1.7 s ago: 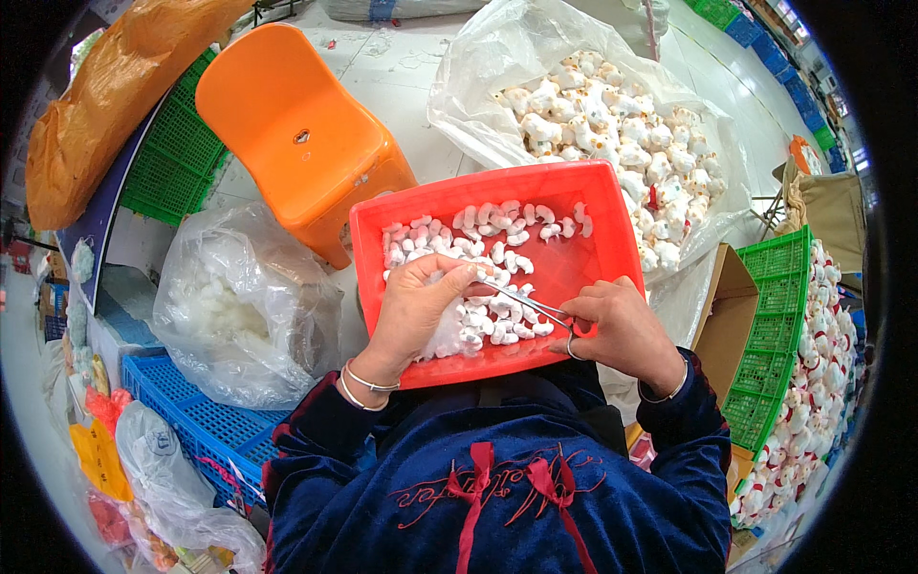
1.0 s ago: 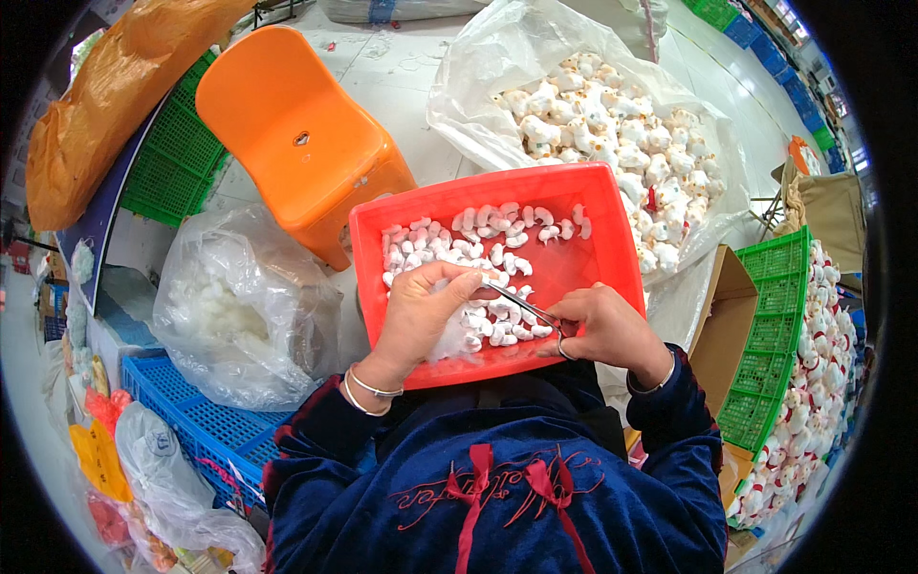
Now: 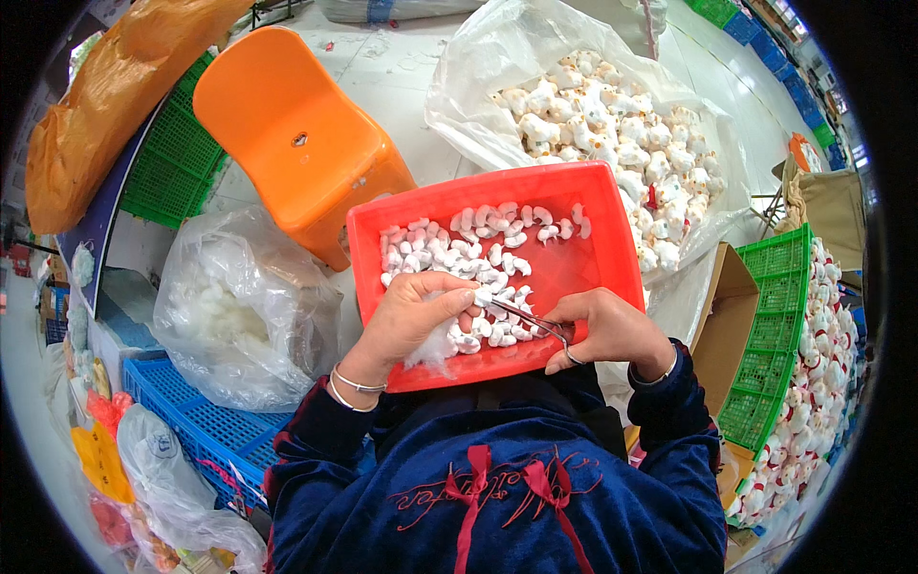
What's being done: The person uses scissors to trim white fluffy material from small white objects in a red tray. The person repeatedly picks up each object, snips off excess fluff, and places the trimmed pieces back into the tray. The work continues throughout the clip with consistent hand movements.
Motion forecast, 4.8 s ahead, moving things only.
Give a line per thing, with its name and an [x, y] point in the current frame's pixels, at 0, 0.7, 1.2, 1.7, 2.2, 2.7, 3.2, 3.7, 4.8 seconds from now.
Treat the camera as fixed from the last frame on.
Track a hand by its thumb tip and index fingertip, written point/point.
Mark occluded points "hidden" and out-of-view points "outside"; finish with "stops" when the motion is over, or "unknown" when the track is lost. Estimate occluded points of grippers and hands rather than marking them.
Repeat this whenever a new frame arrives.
metal scissor-style forceps: [532, 319] [533, 334] [533, 323] [549, 310] [549, 323] [569, 304] [559, 299] [527, 312] [520, 299]
small white fabric piece: [482, 297] [478, 322] [482, 308] [496, 294] [502, 312] [515, 292] [504, 281] [490, 267] [485, 258]
wad of white stuffing: [432, 349] [416, 359] [431, 352] [458, 347] [446, 349] [447, 342] [452, 340] [454, 280] hidden
left hand: [468, 295]/[479, 292] [463, 317]/[468, 315] [466, 299]/[467, 298] [504, 310]/[508, 297] [497, 313]/[490, 313] [501, 295]/[510, 287] [496, 290]/[493, 287] [487, 276]/[485, 275] [499, 322]/[502, 311]
right hand: [550, 371]/[549, 329] [549, 378]/[545, 339] [554, 361]/[570, 330] [570, 349]/[582, 320] [570, 353]/[580, 328] [598, 340]/[608, 316] [576, 344]/[585, 309] [533, 364]/[543, 341] [521, 352]/[527, 321]

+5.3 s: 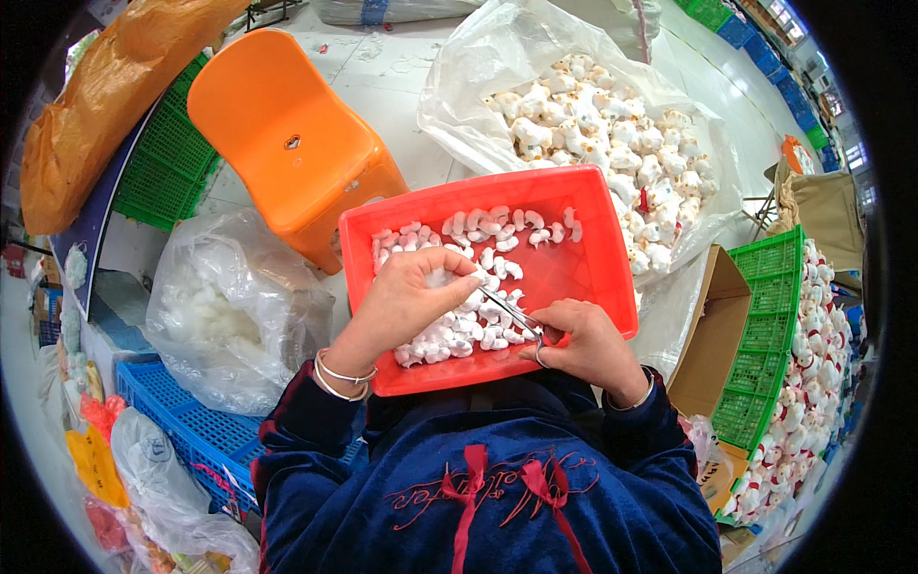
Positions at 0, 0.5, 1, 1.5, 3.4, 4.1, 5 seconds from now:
metal scissor-style forceps: [515, 314] [508, 307] [505, 304] [500, 298] [501, 312] [504, 325] [523, 289]
small white fabric piece: [479, 277] [470, 264] [466, 259] [455, 255] [448, 229] [402, 220] [451, 255]
wad of white stuffing: [438, 278] [433, 279] [429, 279] [426, 317] [452, 297] [437, 308] [473, 279]
left hand: [475, 284]/[471, 280] [469, 272]/[469, 272] [462, 269]/[464, 266] [459, 270]/[459, 269] [428, 232]/[450, 241] [389, 226]/[408, 237] [455, 268]/[458, 268]
right hand: [527, 353]/[531, 324] [509, 355]/[516, 325] [505, 348]/[512, 318] [505, 350]/[508, 316] [534, 341]/[523, 310] [524, 357]/[514, 322] [554, 326]/[550, 294]

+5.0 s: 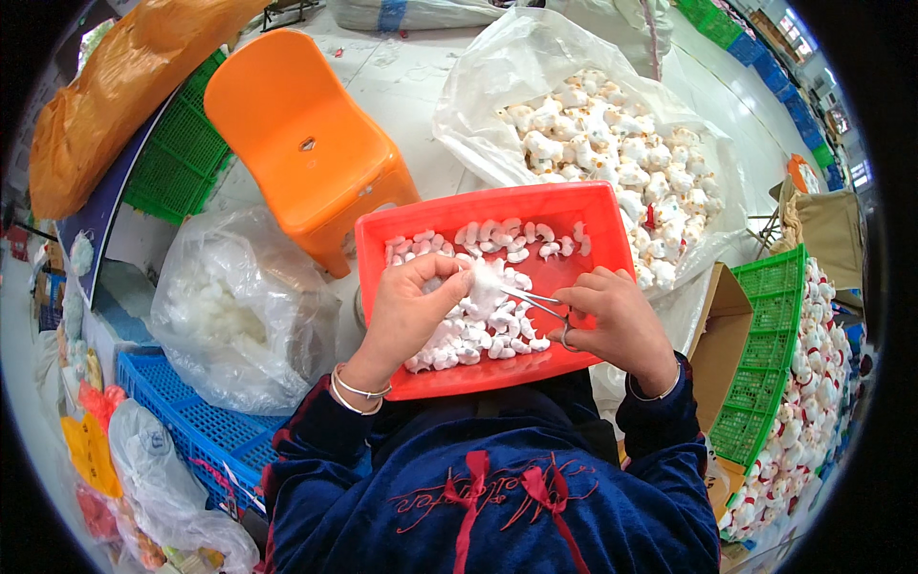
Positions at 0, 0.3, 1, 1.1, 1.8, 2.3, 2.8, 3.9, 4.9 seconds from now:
metal scissor-style forceps: [532, 300] [532, 306] [502, 327] [503, 318] [505, 307] [504, 320] [503, 312] [526, 295] [550, 297]
small white fabric piece: [465, 264] [471, 281] [440, 287] [433, 277] [435, 250] [414, 274] hidden [458, 266] [457, 276]
wad of white stuffing: [485, 288] [487, 295] [454, 313] [448, 301] [457, 276] [431, 310] [450, 286] [480, 283] [478, 292]
left hand: [468, 277]/[471, 276] [470, 287]/[472, 285] [440, 291]/[443, 292] [434, 283]/[440, 288] [438, 260]/[444, 259] [422, 272]/[429, 280] [430, 278]/[441, 277] [452, 270]/[460, 270] [460, 277]/[463, 273]
right hand: [561, 337]/[558, 305] [564, 344]/[558, 313] [532, 379]/[529, 347] [527, 368]/[521, 329] [526, 354]/[534, 333] [530, 349]/[536, 329] [540, 352]/[542, 325] [557, 335]/[556, 303] [580, 336]/[577, 285]

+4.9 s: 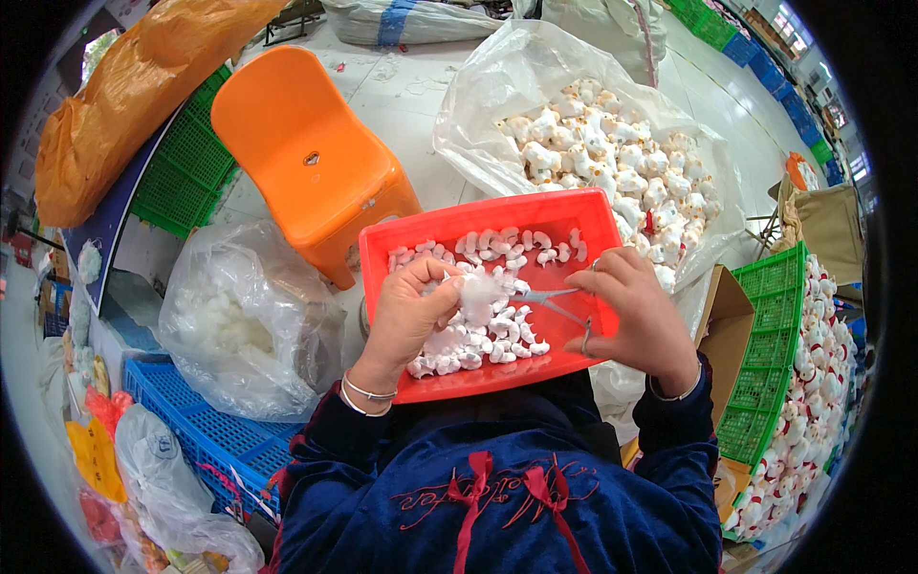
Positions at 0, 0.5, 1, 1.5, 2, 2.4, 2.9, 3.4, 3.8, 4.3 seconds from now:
metal scissor-style forceps: [546, 300] [528, 307] [532, 296] [530, 301] [521, 303] [516, 294] [531, 291] [523, 296] [523, 298] [512, 310]
small white fabric piece: [458, 283] [483, 292] [466, 281] [438, 266] [463, 285] [447, 274] [451, 279] [474, 291] [456, 282] [410, 246]
wad of white stuffing: [478, 297] [480, 316] [467, 309] [454, 306] [467, 314] [455, 307] [460, 297] [467, 310] [464, 301] [434, 310]
left hand: [461, 283]/[463, 280] [478, 296]/[481, 294] [462, 281]/[466, 278] [444, 272]/[446, 272] [458, 282]/[460, 282] [450, 280]/[455, 275] [456, 289]/[463, 282] [468, 298]/[475, 289] [452, 286]/[458, 280] [402, 248]/[415, 245]
right hand: [577, 337]/[572, 288] [564, 342]/[557, 310] [569, 329]/[561, 291] [561, 331]/[554, 271] [551, 333]/[542, 295] [552, 330]/[541, 281] [561, 321]/[548, 273] [557, 328]/[548, 293] [561, 330]/[555, 302] [543, 346]/[533, 291]

